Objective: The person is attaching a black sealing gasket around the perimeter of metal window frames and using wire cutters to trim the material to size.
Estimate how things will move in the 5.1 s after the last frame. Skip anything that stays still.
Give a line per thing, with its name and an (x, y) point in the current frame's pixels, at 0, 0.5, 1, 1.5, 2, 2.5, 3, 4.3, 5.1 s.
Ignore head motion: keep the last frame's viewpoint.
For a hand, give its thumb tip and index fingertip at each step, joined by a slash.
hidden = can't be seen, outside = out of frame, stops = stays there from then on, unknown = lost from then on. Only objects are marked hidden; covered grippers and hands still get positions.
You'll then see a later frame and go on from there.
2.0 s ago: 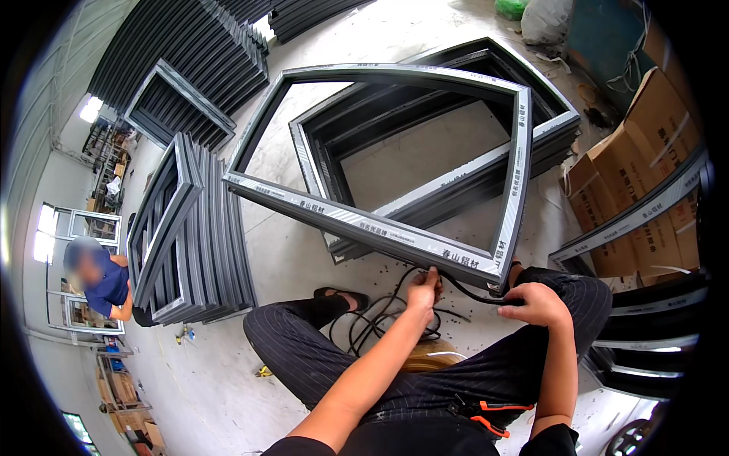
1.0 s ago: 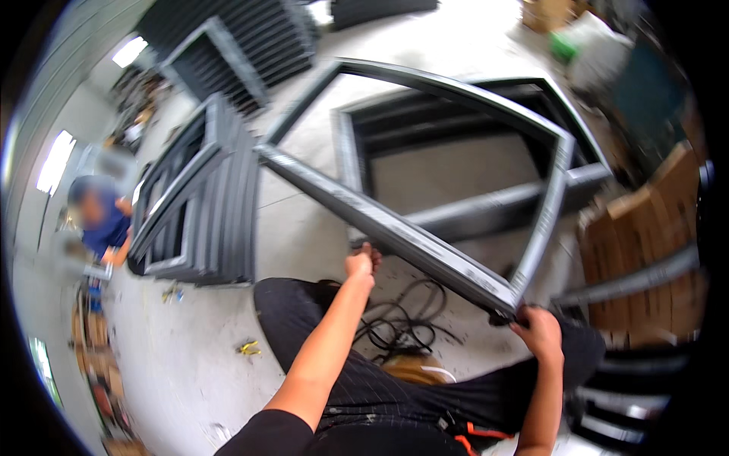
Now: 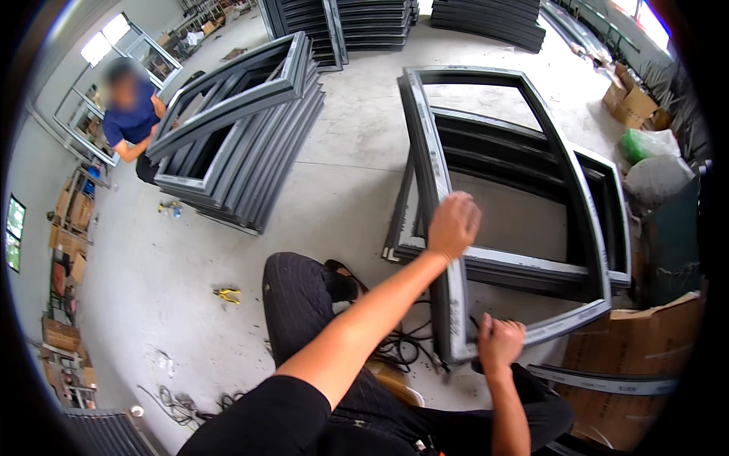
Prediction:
black rubber gasket strip: (404, 342) (396, 353) (391, 342) (388, 339) (388, 340) (386, 337) (381, 336) (387, 338) (396, 358)
orange-handled cutters: (431, 449) (431, 449) (431, 449) (425, 443) (443, 435) (426, 386) (438, 353) (441, 442) hidden
left hand: (477, 211)/(472, 205) (412, 320)/(421, 324) (404, 340)/(410, 341) (410, 336)/(410, 342) (414, 336)/(416, 340) (410, 336)/(412, 339) (407, 337)/(406, 337) (406, 334)/(408, 334) (412, 325)/(414, 329)
right hand: (489, 317)/(493, 332) (467, 295)/(471, 310) (462, 328)/(468, 327) (413, 452)/(424, 432) (428, 441)/(439, 414) (415, 389)/(411, 369) (430, 363)/(434, 351) (424, 449)/(436, 429) (404, 357)/(402, 347)

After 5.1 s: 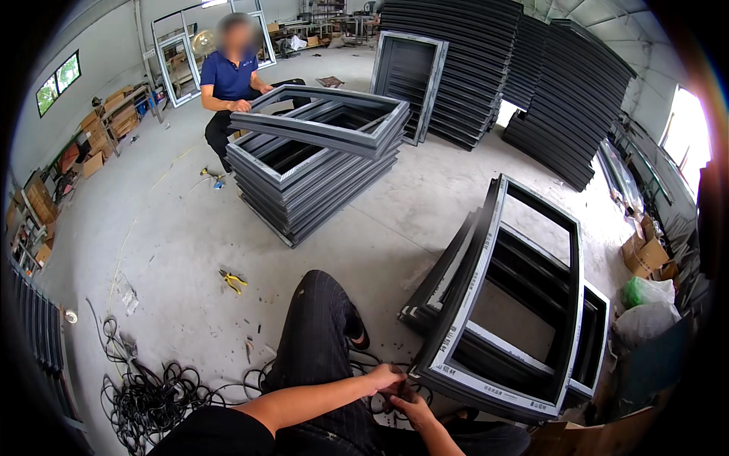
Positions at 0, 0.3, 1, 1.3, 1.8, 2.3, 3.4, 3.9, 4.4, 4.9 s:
black rubber gasket strip: (399, 388) (411, 382) (414, 381) (414, 381) (414, 383) (414, 379) (418, 383) (421, 384) (422, 384) (446, 375)
left hand: (407, 374)/(406, 379) (427, 350)/(418, 355) (426, 356)/(420, 356) (421, 362)/(416, 360) (416, 371)/(412, 372) (415, 374)/(414, 378) (421, 376)/(419, 382) (427, 377)/(426, 383) (415, 376)/(415, 378) (392, 342)/(388, 347)
right hand: (393, 396)/(391, 389) (403, 400)/(399, 403) (403, 400)/(401, 399) (403, 400)/(402, 399) (411, 398)/(410, 398) (426, 388)/(433, 391) (427, 387)/(431, 388) (427, 386)/(432, 389) (432, 395)/(432, 392) (499, 388)/(505, 388)

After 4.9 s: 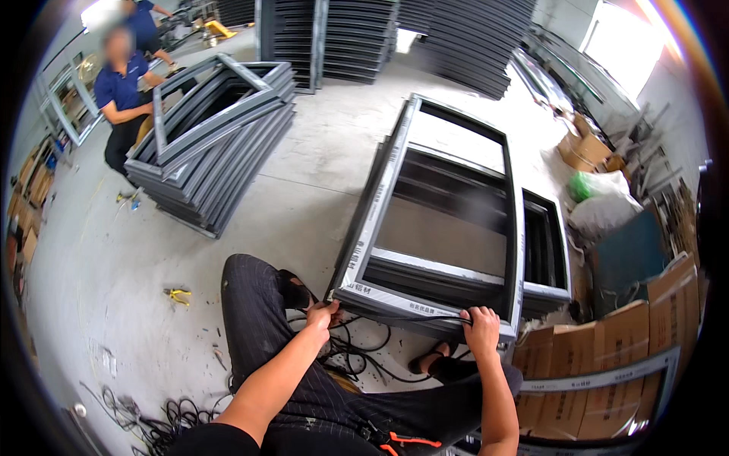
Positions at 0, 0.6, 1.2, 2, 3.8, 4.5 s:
black rubber gasket strip: (404, 318) (365, 304) (374, 312) (372, 316) (395, 317) (392, 315)
left hand: (338, 300)/(336, 306) (319, 262)/(319, 270) (326, 270)/(324, 277) (324, 267)/(322, 269) (363, 294)/(359, 295) (363, 292)/(359, 295)
right hand: (465, 317)/(471, 315) (417, 340)/(416, 328) (424, 341)/(427, 338) (423, 346)/(419, 356) (426, 335)/(433, 331) (422, 335)/(425, 331)

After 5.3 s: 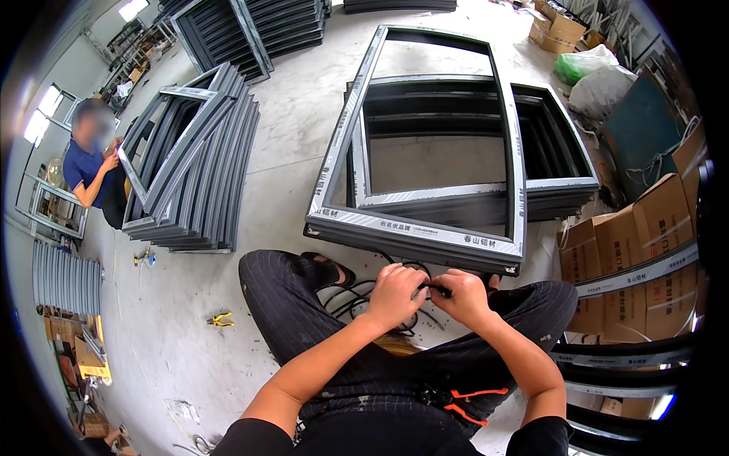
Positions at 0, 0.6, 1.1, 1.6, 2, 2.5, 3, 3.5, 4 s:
black rubber gasket strip: (431, 286) (394, 278) (394, 274) (395, 283) (393, 287) (395, 292) (403, 280) (394, 270) (383, 256)
orange-handled cutters: (456, 401) (457, 397) (423, 315) (410, 307) (413, 299) (413, 301) (434, 301) (422, 330) (450, 404)
left hand: (426, 290)/(424, 281) (389, 282)/(385, 277) (390, 279)/(387, 277) (394, 286)/(390, 283) (392, 292)/(389, 287) (391, 296)/(389, 290) (403, 279)/(405, 271) (384, 263)/(393, 266) (371, 246)/(368, 253)
right hand: (436, 294)/(434, 285) (444, 405)/(448, 389) (410, 312)/(409, 308) (401, 299)/(398, 299) (405, 303)/(412, 297) (411, 305)/(418, 300) (423, 296)/(419, 290) (410, 329)/(399, 330) (443, 415)/(453, 394)

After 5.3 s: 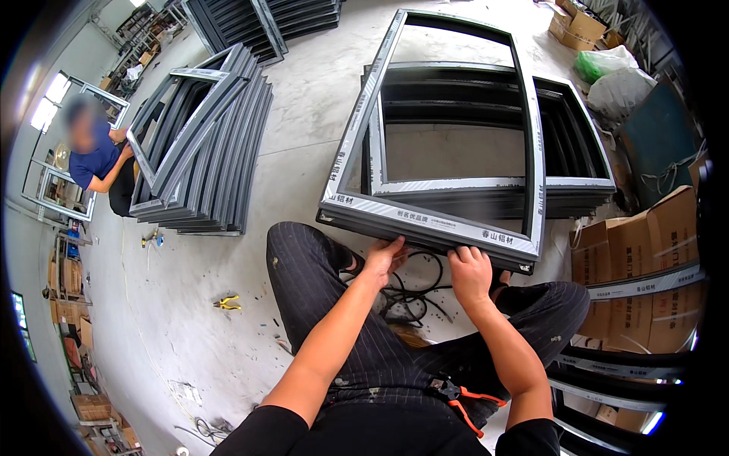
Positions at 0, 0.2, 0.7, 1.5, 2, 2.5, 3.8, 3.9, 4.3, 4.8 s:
black rubber gasket strip: (426, 251) (428, 249) (433, 251) (442, 253) (453, 260) (451, 256) (458, 257) (461, 258) (463, 258) (453, 258)
left hand: (400, 237)/(399, 239) (406, 238)/(404, 241) (418, 241)/(414, 243) (433, 245)/(429, 247) (445, 248)/(439, 252) (451, 251)/(446, 255) (456, 251)/(454, 256) (461, 253)/(458, 257) (461, 252)/(459, 260) (445, 251)/(443, 256)
right hand: (456, 263)/(454, 254) (455, 264)/(454, 254) (453, 265)/(452, 255) (457, 262)/(459, 257) (468, 263)/(462, 270) (470, 254)/(459, 263) (475, 269)/(475, 261) stops

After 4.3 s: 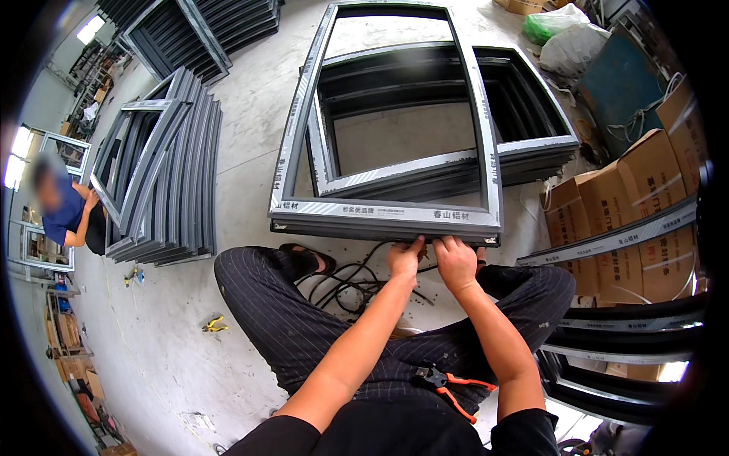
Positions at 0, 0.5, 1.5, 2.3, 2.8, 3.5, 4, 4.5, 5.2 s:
dark metal window frame: (387, 120) (389, 119) (389, 121) (392, 118) (390, 117) (384, 118) (376, 123) (378, 120) (402, 113)
black rubber gasket strip: (428, 241) (418, 242) (423, 243) (370, 285) stops
orange-handled cutters: (448, 385) (448, 385) (448, 385) (448, 385) (448, 385) (448, 385) (442, 370) (429, 362) (445, 288)
left hand: (421, 236)/(421, 244) (404, 238)/(404, 243) (419, 238)/(421, 245) (305, 236)/(321, 239) (341, 252)/(338, 245) (332, 248)/(333, 245) (305, 227)/(299, 228) (282, 220)/(277, 218) (352, 259)/(354, 263)
right hand: (439, 251)/(438, 243) (439, 252)/(435, 243) (436, 256)/(432, 243) (405, 287)/(403, 278) (443, 239)/(440, 245) (476, 236)/(465, 243) (416, 348)/(418, 342) (429, 372)/(429, 346) (441, 269)/(430, 273)

